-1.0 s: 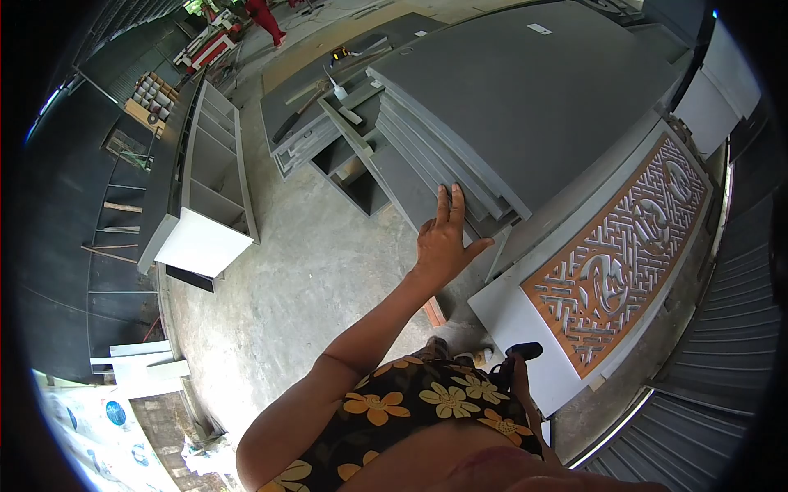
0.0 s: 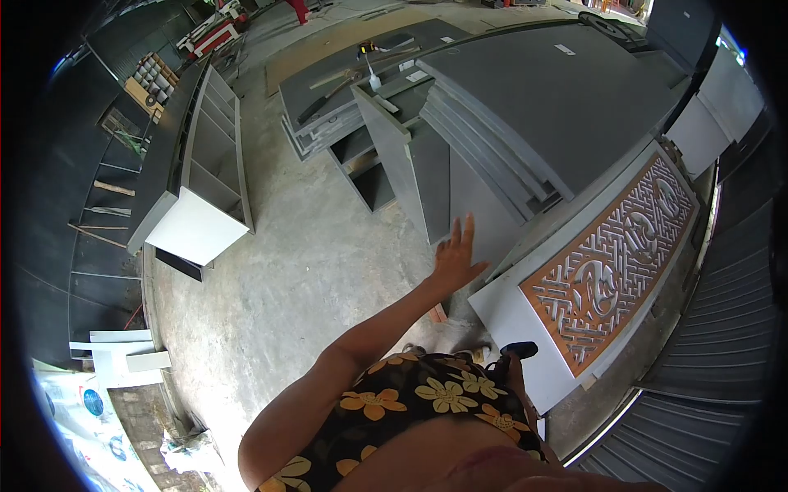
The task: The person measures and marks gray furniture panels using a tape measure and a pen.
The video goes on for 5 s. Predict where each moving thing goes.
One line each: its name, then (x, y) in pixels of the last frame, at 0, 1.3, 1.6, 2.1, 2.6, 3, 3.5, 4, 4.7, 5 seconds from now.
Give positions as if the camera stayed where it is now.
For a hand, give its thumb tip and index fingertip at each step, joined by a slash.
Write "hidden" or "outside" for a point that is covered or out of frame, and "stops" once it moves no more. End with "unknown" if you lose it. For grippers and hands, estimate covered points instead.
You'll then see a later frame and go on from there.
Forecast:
teal and black cordless drill: hidden (500, 362) (500, 360) (500, 360) (487, 360) (483, 356) (490, 349) (480, 346) (368, 325) (341, 308)
left hand: (484, 266)/(465, 216) (402, 330)/(388, 301) (401, 329)/(387, 301) (398, 331)/(383, 305) (375, 339)/(360, 316) (360, 351)/(343, 335) (365, 381)/(351, 382) (359, 387)/(346, 391) (300, 396)/(298, 397) (291, 400)/(289, 400)

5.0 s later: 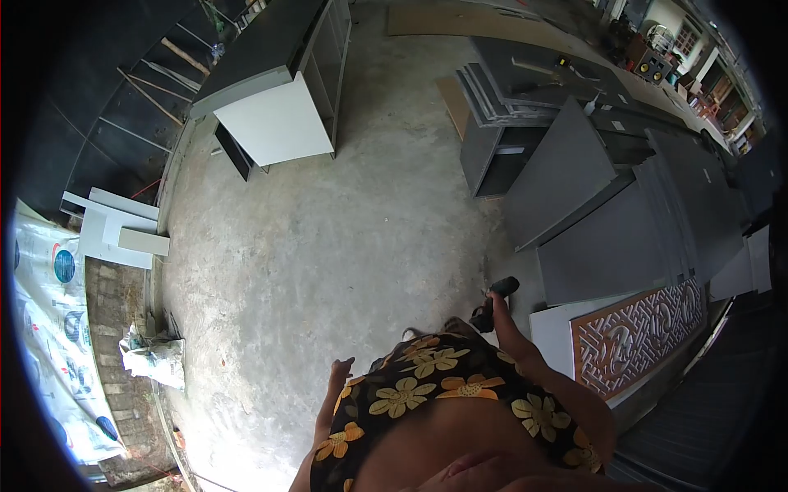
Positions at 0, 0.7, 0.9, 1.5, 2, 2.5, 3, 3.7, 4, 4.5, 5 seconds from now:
teal and black cordless drill: (501, 290) (500, 291) (511, 301) (548, 274) (608, 222) (611, 216) (606, 224) (584, 249) (583, 248) stops
left hand: (354, 361)/(346, 359) (359, 366)/(347, 357) (360, 350)/(346, 352) (369, 361)/(355, 357) (405, 275)/(385, 271) (402, 283)/(384, 278) (422, 254)/(404, 248) (424, 262)/(405, 255) (426, 261)/(408, 253) (419, 269)/(399, 263) (423, 267)/(403, 261)
right hand: (494, 299)/(490, 304) (483, 296)/(483, 299) (494, 303)/(495, 306) (535, 274)/(532, 276) (599, 218)/(595, 213) (603, 212)/(599, 208) (598, 221)/(592, 214) (577, 245)/(570, 243) (576, 244)/(569, 242) stops

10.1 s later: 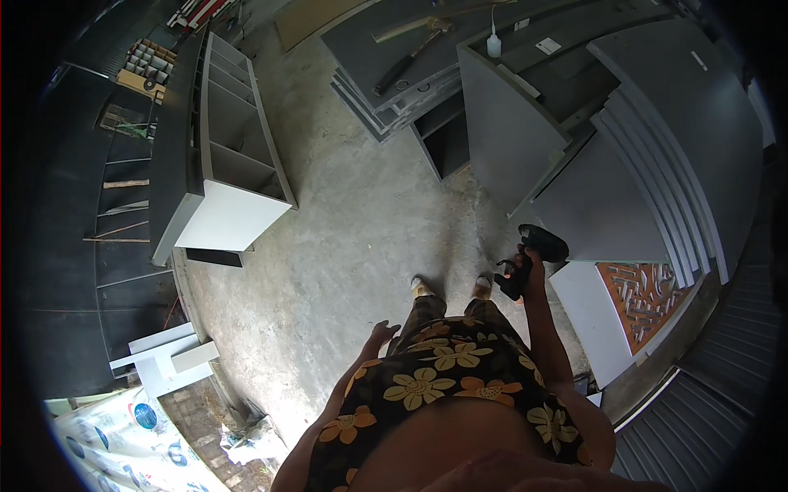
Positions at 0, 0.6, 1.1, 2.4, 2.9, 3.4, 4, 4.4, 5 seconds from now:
teal and black cordless drill: (540, 245) (541, 242) (559, 236) (547, 242) (530, 258) (484, 246) (353, 276) (291, 288) (230, 265)
left hand: (401, 327)/(385, 322) (401, 327)/(386, 320) (400, 326)/(384, 319) (401, 311)/(389, 307) (411, 306)/(400, 299) (407, 336)/(400, 338) (394, 366)/(391, 369) (356, 371)/(362, 378) (320, 357)/(328, 359)
right hand: (527, 250)/(519, 247) (528, 247)/(520, 244) (547, 238)/(538, 233) (529, 257)/(530, 246) (520, 277)/(525, 265) (480, 273)/(475, 261) (361, 294)/(367, 289) (298, 302)/(303, 296) (237, 273)/(233, 266)

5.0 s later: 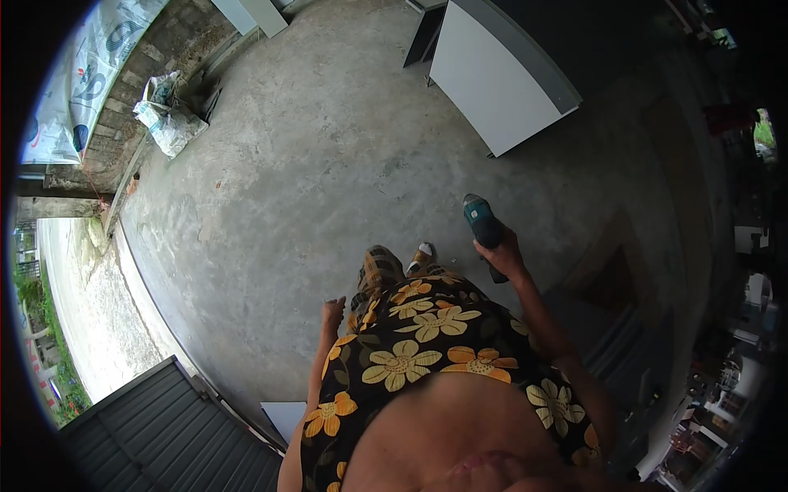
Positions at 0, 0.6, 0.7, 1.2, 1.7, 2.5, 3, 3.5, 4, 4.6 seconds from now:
teal and black cordless drill: (484, 224) (513, 136) (522, 128) (545, 121) (546, 124) (558, 124) (541, 124) (468, 112) (440, 111) (455, 124)
left hand: (344, 298)/(343, 307) (321, 215)/(321, 221) (320, 193)/(319, 198) (364, 208)/(364, 214) (369, 219)/(368, 225) (373, 217)/(373, 224) (375, 221)/(374, 226) (354, 206)/(355, 210) (382, 142)/(383, 145) (435, 153)/(430, 151)
right hand: (475, 246)/(482, 229) (506, 147)/(520, 134) (514, 139)/(529, 127) (544, 131)/(556, 119) (549, 135)/(558, 120) (558, 133)/(569, 116) (539, 131)/(549, 113) (473, 119)/(477, 104) (446, 116)/(449, 105) (461, 129)/(465, 119)

